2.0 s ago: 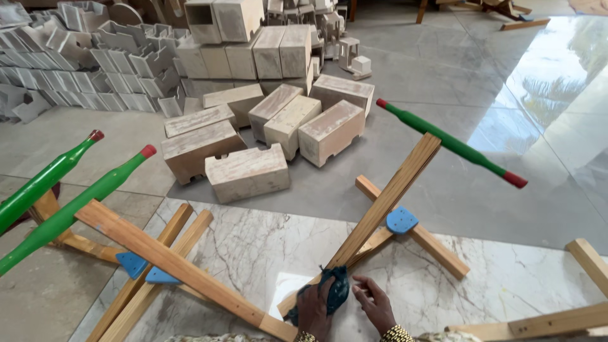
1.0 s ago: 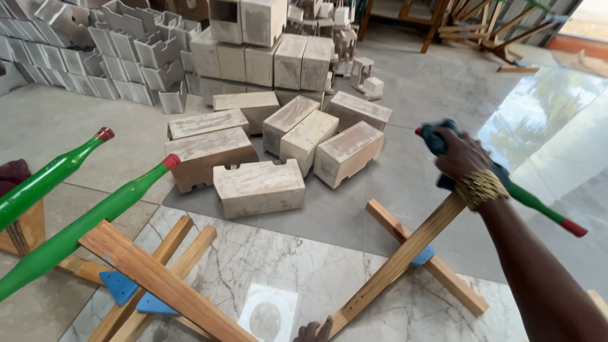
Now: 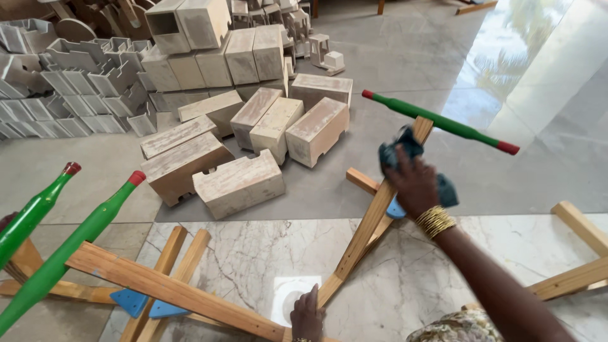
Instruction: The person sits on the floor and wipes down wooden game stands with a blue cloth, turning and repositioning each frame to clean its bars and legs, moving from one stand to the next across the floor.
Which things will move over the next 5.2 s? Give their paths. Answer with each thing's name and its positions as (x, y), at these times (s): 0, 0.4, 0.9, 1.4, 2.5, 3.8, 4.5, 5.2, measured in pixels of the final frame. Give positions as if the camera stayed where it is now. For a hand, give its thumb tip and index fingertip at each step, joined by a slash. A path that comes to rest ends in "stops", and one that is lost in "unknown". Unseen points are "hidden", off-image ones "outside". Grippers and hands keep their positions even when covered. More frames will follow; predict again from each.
dark blue cloth: (407, 161) (347, 277) (380, 285) (351, 274) (425, 261) (356, 304) (399, 307) (453, 300)
wooden stand with green handle: (380, 204) (387, 194) (382, 191) (389, 188) (375, 124) stops
wooden stand with yellow handle: (575, 280) (575, 280) (575, 280) (575, 280) (575, 280) (471, 248) (471, 253) (493, 264)
left hand: (327, 304)/(318, 269) (322, 310)/(300, 276) (315, 309)/(299, 281) (320, 309)/(311, 281) (331, 303)/(312, 278) (347, 339)/(329, 293) (333, 325)/(324, 283) (329, 314)/(332, 297)
right hand: (398, 178)/(385, 163) (332, 295)/(315, 277) (386, 299)/(372, 268) (360, 299)/(349, 266) (444, 276)/(417, 246) (344, 324)/(336, 298) (392, 302)/(407, 289) (447, 281)/(458, 268)

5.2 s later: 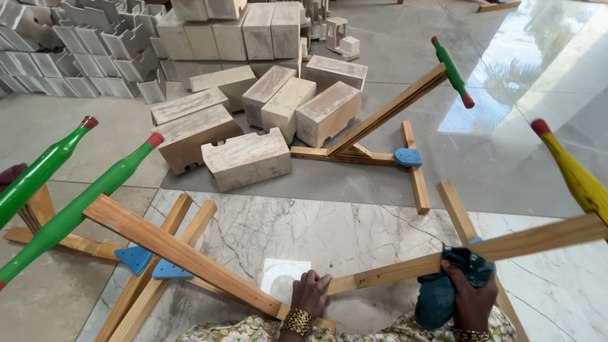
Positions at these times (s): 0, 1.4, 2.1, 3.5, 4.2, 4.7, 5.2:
dark blue cloth: (451, 282) (449, 153) (303, 285) (446, 227) (500, 191) (424, 110) (405, 185)
wooden stand with yellow handle: (494, 250) (403, 204) (408, 197) (411, 190) (399, 202) (391, 199) (402, 187)
left hand: (328, 289)/(332, 274) (310, 288)/(306, 266) (295, 290)/(287, 259) (342, 292)/(318, 255) (338, 279)/(319, 253) (344, 280)/(324, 249) (330, 275)/(322, 252)
right hand: (447, 264)/(459, 253) (437, 162)/(463, 136) (301, 297)/(292, 273) (447, 226)/(451, 212) (498, 234)/(495, 195) (411, 120)/(408, 93) (381, 191)/(374, 182)

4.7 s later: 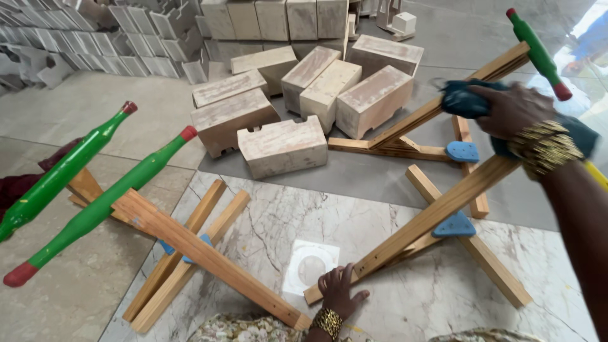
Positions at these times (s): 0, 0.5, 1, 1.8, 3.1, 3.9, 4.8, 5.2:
dark blue cloth: (494, 109) (458, 197) (407, 272) (422, 253) (432, 256) (382, 278) (433, 250) (433, 247)
wooden stand with yellow handle: (439, 211) (453, 197) (446, 204) (451, 206) (496, 200) (577, 214) stops
wooden stand with green handle: (204, 255) (204, 255) (204, 255) (204, 255) (219, 251) (290, 227) (367, 197) (366, 192)
left hand: (375, 290)/(356, 255) (361, 281)/(353, 256) (358, 291)/(350, 262) (366, 276)/(352, 265) (260, 254)/(255, 259) (341, 257)/(327, 239) (313, 258)/(294, 240) (299, 286)/(286, 265)
right hand: (475, 121)/(474, 88) (428, 201)/(420, 189) (424, 284)/(415, 259) (414, 272)/(410, 242) (412, 246)/(404, 236) (383, 298)/(378, 260) (422, 271)/(439, 228) (428, 263)/(447, 230)

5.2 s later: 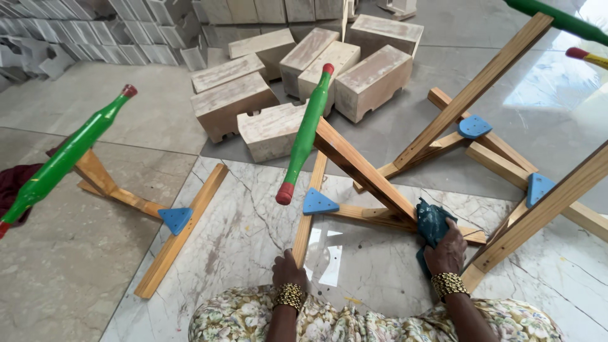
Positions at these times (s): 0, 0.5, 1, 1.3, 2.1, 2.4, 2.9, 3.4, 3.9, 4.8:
dark blue cloth: (432, 226) (352, 251) (324, 191) (309, 169) (452, 203) (402, 188) (375, 164) (403, 207) (370, 218) (416, 261)
wooden stand with green handle: (366, 173) (383, 176) (396, 184) (398, 190) (373, 179) (364, 172) (372, 174) (380, 170) (379, 175) (352, 187)
left hand: (302, 266)/(289, 247) (331, 271)/(304, 236) (324, 256)/(308, 222) (331, 263)/(310, 226) (324, 253)/(312, 219) (325, 256)/(309, 217) (328, 251)/(310, 213) (333, 254)/(312, 214) (331, 256)/(313, 218) (307, 255)/(300, 221)
right hand: (428, 241)/(447, 209) (374, 264)/(354, 237) (335, 201)/(329, 174) (316, 175)/(301, 155) (462, 223)/(459, 187) (398, 213)/(405, 176) (382, 193)/(373, 155) (390, 218)/(387, 200) (366, 239)/(355, 212) (401, 271)/(411, 237)

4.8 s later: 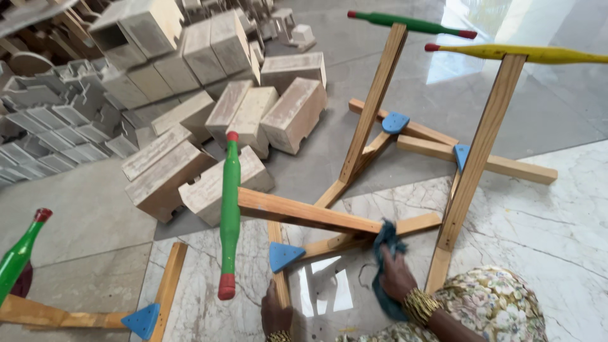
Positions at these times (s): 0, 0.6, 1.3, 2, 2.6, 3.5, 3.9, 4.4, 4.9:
dark blue cloth: (388, 261) (237, 113) (356, 282) (293, 314) (300, 298) (385, 243) (373, 247) (380, 243) (441, 211)
wooden stand with green handle: (309, 214) (303, 203) (312, 209) (297, 215) (291, 219) (241, 264) (224, 266) (173, 284) (139, 294)
left hand: (288, 299)/(269, 267) (294, 292)/(266, 261) (318, 281)/(301, 261) (290, 296)/(275, 308) (309, 292)/(288, 284) (379, 282)/(358, 255) (351, 283)/(335, 274) (302, 274)/(284, 268) (270, 284)/(259, 265)
right hand: (378, 277)/(376, 240) (278, 168)/(263, 142) (381, 288)/(360, 277) (355, 247)/(356, 219) (356, 248)/(351, 218) (400, 257)/(395, 222) (384, 260)/(385, 222) (387, 258)/(395, 221) (444, 218)/(450, 208)

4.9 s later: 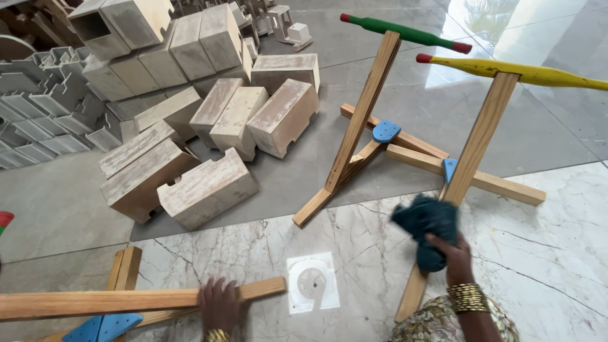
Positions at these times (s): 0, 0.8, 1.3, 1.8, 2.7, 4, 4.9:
dark blue cloth: (427, 226) (397, 249) (367, 251) (312, 332) (368, 176) (423, 222) (378, 278)
wooden stand with yellow handle: (470, 161) (376, 215) (383, 210) (386, 202) (391, 207) (395, 206) (394, 199)
left hand: (247, 293)/(237, 274) (302, 318)/(285, 292) (307, 311)/(294, 291) (279, 320)/(268, 300) (297, 301)/(287, 284) (304, 318)/(295, 294) (305, 314)/(296, 295)
right hand: (430, 234)/(436, 223) (403, 249)/(411, 220) (373, 257)/(358, 233) (343, 327)/(317, 302) (395, 198)/(367, 178) (431, 224)/(427, 197) (377, 285)/(364, 251)

